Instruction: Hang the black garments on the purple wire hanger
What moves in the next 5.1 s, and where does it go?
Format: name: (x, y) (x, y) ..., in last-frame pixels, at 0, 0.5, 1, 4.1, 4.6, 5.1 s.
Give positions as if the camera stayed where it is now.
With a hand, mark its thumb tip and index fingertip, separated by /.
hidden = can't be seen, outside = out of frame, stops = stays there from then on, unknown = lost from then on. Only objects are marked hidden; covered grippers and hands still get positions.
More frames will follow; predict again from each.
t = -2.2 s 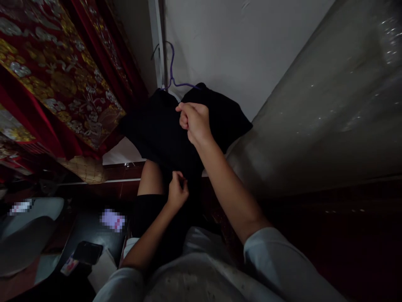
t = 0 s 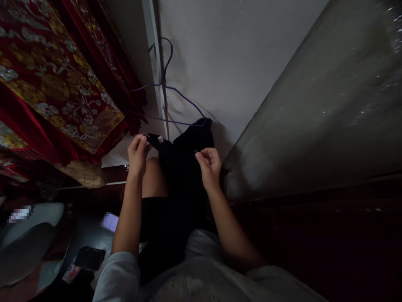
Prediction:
black garment: (182, 168) (184, 178) (171, 162) (165, 156) (175, 136) (173, 141)
purple wire hanger: (163, 92) (163, 92) (163, 92) (118, 112) (131, 104) (152, 89)
left hand: (148, 138)/(150, 142) (166, 148)/(168, 157) (143, 147)/(142, 153) (104, 110)/(96, 102) (160, 149)/(164, 130) (169, 175)/(164, 176)
right hand: (194, 154)/(198, 154) (173, 150)/(164, 144) (174, 119)/(183, 122) (184, 102)/(178, 114) unknown

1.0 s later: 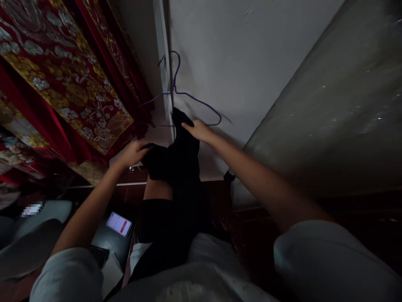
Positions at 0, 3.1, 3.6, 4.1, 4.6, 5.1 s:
black garment: (178, 164) (172, 158) (182, 139) (180, 144) (179, 145) (175, 137)
purple wire hanger: (174, 97) (131, 116) (144, 108) (165, 96) stops
left hand: (151, 148)/(150, 154) (119, 114)/(112, 107) (167, 151)/(172, 133) (175, 176)/(171, 178) (177, 181)/(159, 165) (180, 180)/(180, 181)
right hand: (181, 122)/(190, 126) (192, 107)/(186, 118) unknown

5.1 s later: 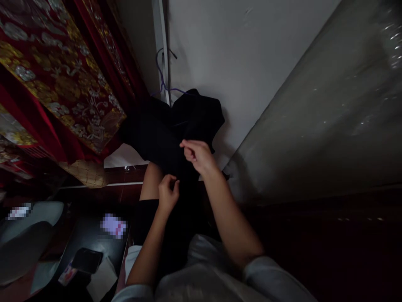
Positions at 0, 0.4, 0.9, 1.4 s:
black garment: (173, 138) (171, 135) (175, 128) (186, 148)
left hand: (177, 182)/(177, 183) (176, 162)/(181, 157) (131, 98)/(131, 103) (158, 161)/(159, 166)
right hand: (179, 141)/(180, 147) (175, 104)/(178, 115) (171, 139)/(174, 145) (181, 166)/(193, 174)

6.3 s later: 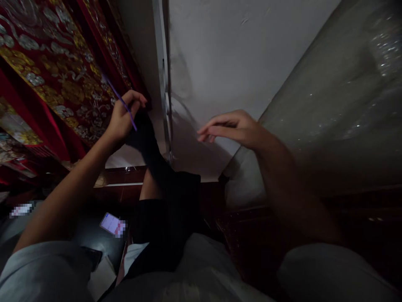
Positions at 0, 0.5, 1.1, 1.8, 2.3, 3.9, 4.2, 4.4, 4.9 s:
black garment: (163, 176) (155, 188) (180, 142) (177, 148) (177, 145) (172, 139) (180, 147) (180, 169) (186, 182)
purple wire hanger: (122, 102) (145, 137) (169, 90) (172, 103) stops
left hand: (142, 98)/(143, 103) (173, 137)/(172, 123) (162, 151)/(169, 137) (175, 181)/(169, 176) (180, 184)/(165, 170) (109, 120)/(116, 122) (137, 159)/(153, 162) (149, 159)/(154, 159) unknown
right hand: (206, 133)/(197, 135) (172, 142)/(166, 130) (196, 121)/(203, 89) (173, 188)/(176, 188) (181, 182)/(183, 187) (177, 152)/(178, 159) (184, 164)/(185, 170) (187, 165)/(190, 164) (179, 160)/(181, 155)

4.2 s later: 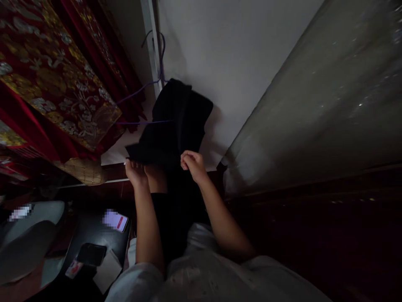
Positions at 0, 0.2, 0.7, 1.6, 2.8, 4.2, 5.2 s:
black garment: (176, 138) (177, 162) (184, 175) (175, 155) (179, 146) (186, 132) (155, 172)
purple wire hanger: (161, 86) (161, 86) (161, 86) (161, 86) (180, 78) (169, 75) (107, 131)
left hand: (132, 154)/(149, 156) (144, 153)/(150, 153) unknown
right hand: (181, 156)/(183, 162) (184, 157)/(187, 155) (176, 152)/(177, 147) (185, 113)/(192, 119) (203, 113)/(215, 121) (252, 73)/(223, 100) (184, 131)/(181, 118)

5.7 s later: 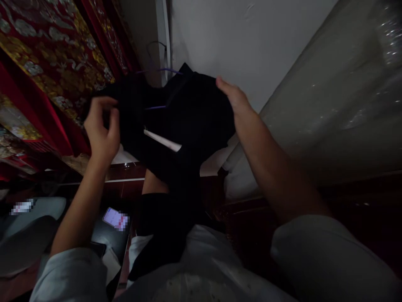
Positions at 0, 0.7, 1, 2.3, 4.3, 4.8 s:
black garment: (176, 126) (183, 139) (180, 140) (179, 135) (185, 141) (180, 149)
purple wire hanger: (160, 74) (168, 87) (166, 92) stops
left hand: (116, 110)/(119, 105) (151, 129)/(157, 131) (143, 152)/(148, 150) (141, 139)/(135, 139) (138, 155)/(143, 162) (170, 160)/(173, 158)
right hand: (216, 79)/(204, 87) (234, 96)/(223, 103) (236, 115)/(237, 112) (164, 174)/(173, 187) (177, 159)/(183, 169) (169, 168)/(167, 165)

